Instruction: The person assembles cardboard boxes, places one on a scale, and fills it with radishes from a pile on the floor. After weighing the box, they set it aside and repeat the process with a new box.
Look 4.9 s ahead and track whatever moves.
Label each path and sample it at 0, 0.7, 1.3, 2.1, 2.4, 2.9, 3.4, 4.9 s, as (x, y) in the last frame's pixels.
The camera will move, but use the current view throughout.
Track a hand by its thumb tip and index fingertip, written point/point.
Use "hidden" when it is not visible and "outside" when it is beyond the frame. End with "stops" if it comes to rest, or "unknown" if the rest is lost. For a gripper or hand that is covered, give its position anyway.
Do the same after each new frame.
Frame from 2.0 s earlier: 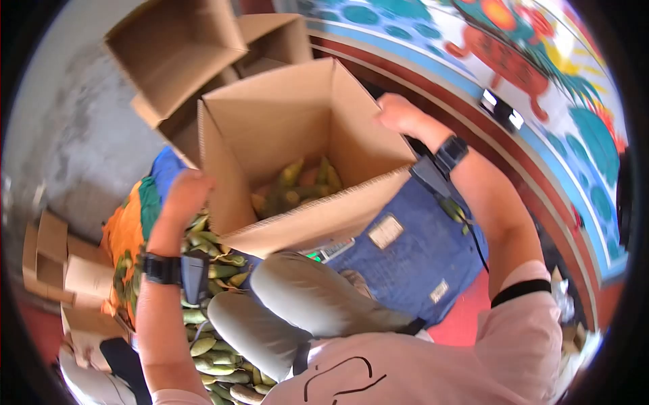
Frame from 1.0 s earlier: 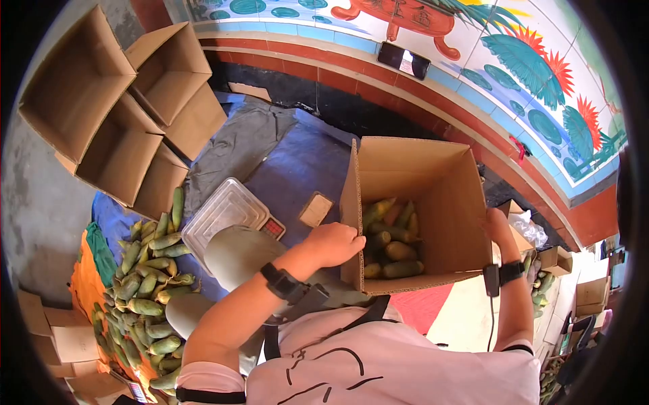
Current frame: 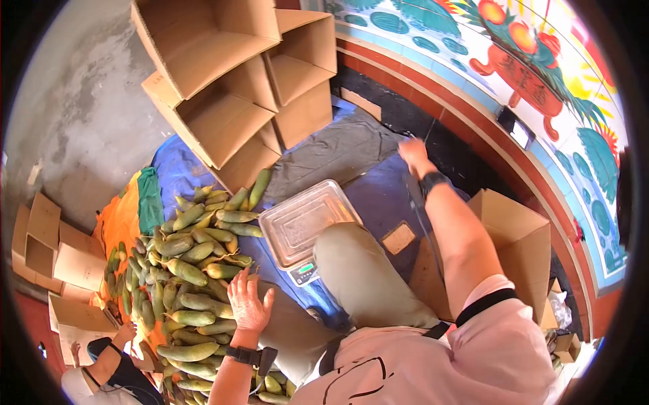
cardboard box with radishes: (497, 253) (495, 253) (513, 283) (533, 323) (531, 321) (545, 318) (545, 318) hidden
open cardboard box with printed symbols: (203, 38) (203, 38) (203, 38) (203, 38) (203, 38) (203, 38) (203, 38) (198, 22)
right hand: (397, 148)/(401, 152) (432, 245)/(436, 238) (475, 276)/(477, 270) (471, 348)/(475, 338) (469, 343)/(471, 332) (461, 312)/(461, 302) (451, 269)/(455, 260) (219, 94)/(213, 79)

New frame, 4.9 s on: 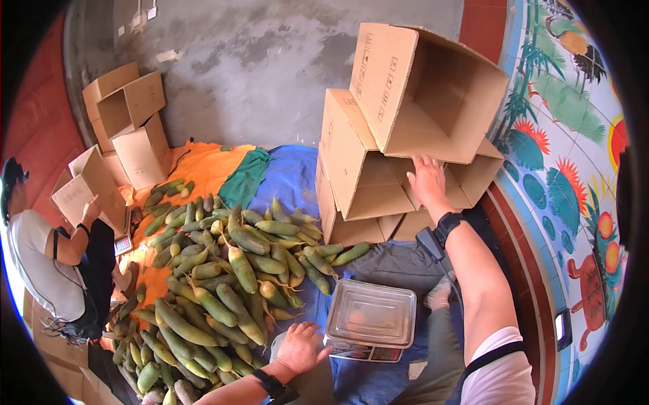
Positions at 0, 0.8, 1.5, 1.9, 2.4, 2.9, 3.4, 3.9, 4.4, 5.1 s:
open cardboard box with printed symbols: (426, 93) (452, 119) (496, 110) (478, 228) (424, 289) (411, 272) stops
right hand: (410, 174)/(414, 157) (441, 221)/(441, 200) (575, 250)/(583, 234) (573, 294)/(579, 272) (462, 319)/(469, 297) (413, 323)/(417, 303) (405, 344)/(402, 317) unknown

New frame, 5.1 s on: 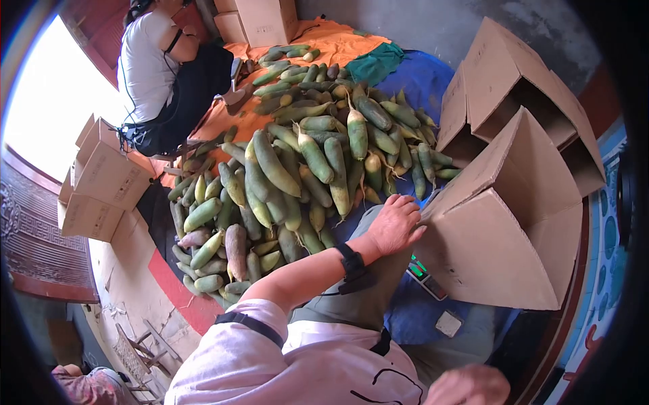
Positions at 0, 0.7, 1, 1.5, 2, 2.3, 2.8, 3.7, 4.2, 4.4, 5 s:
large dark green radish: (274, 165) (274, 165) (274, 165) (305, 216) (456, 276) (488, 329) (566, 262) hidden hidden hidden hidden
left hand: (421, 229)/(415, 218) (270, 145)/(258, 127) (278, 174)/(267, 161) (293, 197)/(289, 181) (360, 194)/(357, 143) (467, 277)/(486, 238) (485, 233)/(504, 196) (482, 228)/(504, 202) (484, 225)/(507, 198) (480, 223)/(506, 193) (274, 188)/(253, 170)
right hand: outside (467, 326)/(465, 324) (461, 328)/(460, 324) (453, 334)/(454, 331) (467, 323)/(471, 301) (463, 352)/(455, 325) (567, 311)/(580, 290) (519, 265)/(515, 267) (539, 255)/(531, 248) (526, 277)/(532, 254) (528, 279)/(540, 278)

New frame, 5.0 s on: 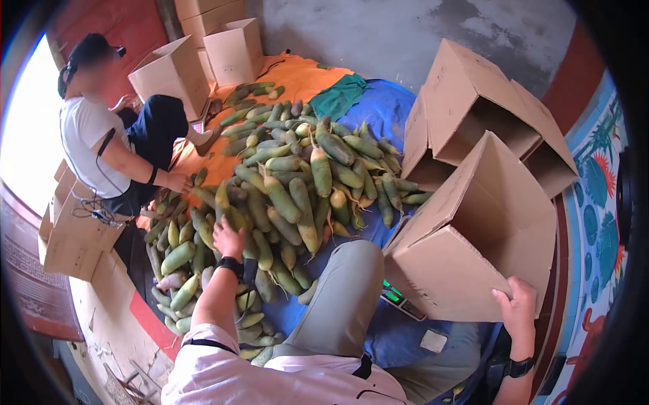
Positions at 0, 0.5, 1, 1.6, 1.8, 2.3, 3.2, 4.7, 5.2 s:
open cardboard box with printed symbols: (475, 233) (476, 229) (500, 245) (500, 245) (500, 245) (464, 234) (468, 237) stops
green radish with yellow tip: (225, 206) (224, 212) (379, 229) (476, 322) (529, 251) hidden hidden hidden hidden
slender green radish: (226, 248) (226, 248) (226, 248) (226, 248) (226, 248) (226, 248) (226, 248) (416, 404) (533, 289)
left hand: (243, 231)/(223, 215) (232, 228)/(215, 217) (331, 258)/(347, 218) (435, 307)/(455, 276) (445, 286)/(463, 231) (433, 271)/(461, 240) (289, 240)/(277, 217) (382, 363)/(395, 348) (288, 253)/(285, 248)
right hand: (499, 293)/(511, 289) (495, 287)/(507, 281) (494, 307)/(520, 275) (499, 346)/(528, 315) (547, 302)/(567, 281) (510, 275)/(510, 275) (500, 281)/(507, 271) (465, 368)/(493, 317) (558, 291)/(572, 274)

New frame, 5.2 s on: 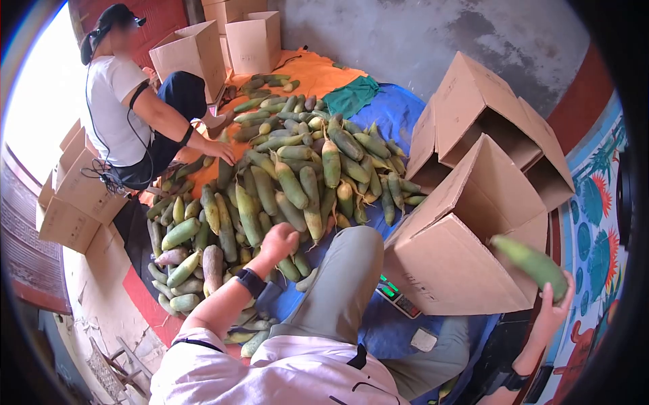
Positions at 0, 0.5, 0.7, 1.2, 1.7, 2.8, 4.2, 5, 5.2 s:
open cardboard box with printed symbols: (467, 231) (467, 231) (467, 231) (467, 231) (467, 231) (467, 231) (469, 221) (483, 228) (494, 227)
slender green radish: (530, 264) (501, 256) hidden hidden hidden hidden hidden hidden hidden
long pale green radish: (247, 214) (247, 211) (248, 210) (296, 182) (452, 329) (505, 270) hidden hidden hidden
stout green radish with thin root: (267, 233) (267, 233) (267, 233) (267, 233) (267, 233) (267, 233) (268, 239) (309, 189) (387, 228)
left hand: (296, 234)/(292, 230) (262, 234)/(242, 234) (263, 231)/(250, 233) (292, 216)/(293, 208) (388, 343)/(415, 304) (289, 249)/(285, 245) (270, 237)/(264, 222) (290, 197)/(281, 182) (347, 229)/(345, 195)
right hand: (551, 287)/(564, 272) (504, 280)/(507, 264) (510, 272)/(510, 266) (519, 259)/(520, 255) (522, 316)/(504, 287) (516, 262)/(509, 265) (515, 257)/(510, 261) (524, 261)/(526, 253) (487, 300)/(513, 266)

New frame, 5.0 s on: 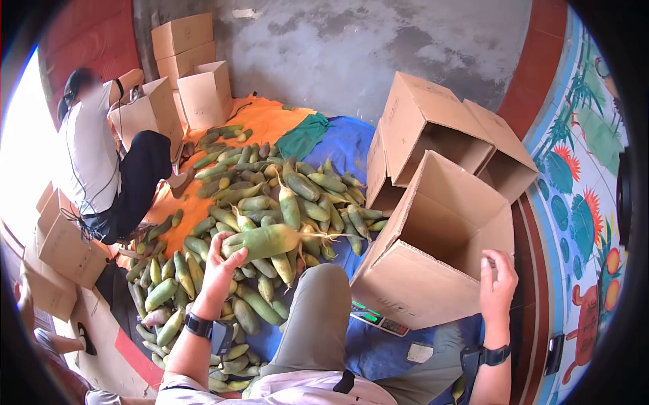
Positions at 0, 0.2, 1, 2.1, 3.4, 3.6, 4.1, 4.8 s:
open cardboard box with printed symbols: (436, 243) (442, 241) (442, 241) (419, 242) (432, 235) (441, 238) (455, 247) (455, 247)
stout green radish with thin root: (262, 242) (327, 271) (490, 286) hidden hidden hidden hidden hidden
green radish with long white root: hidden hidden hidden (265, 287) (264, 270) (263, 256) (380, 300) (511, 257)
left hand: (247, 251)/(238, 238) (292, 276)/(289, 245) (371, 304)/(379, 276) (261, 278)/(256, 276) (261, 280)/(267, 282) (261, 278)/(268, 277) (340, 352)/(364, 316) (399, 297)/(403, 252)
right hand: (486, 262)/(485, 254) (445, 311)/(464, 274) (561, 271)/(554, 263) (489, 256)/(490, 266) (485, 255)/(487, 261) (485, 256)/(487, 262) (458, 312)/(453, 289) (570, 285)/(553, 263)

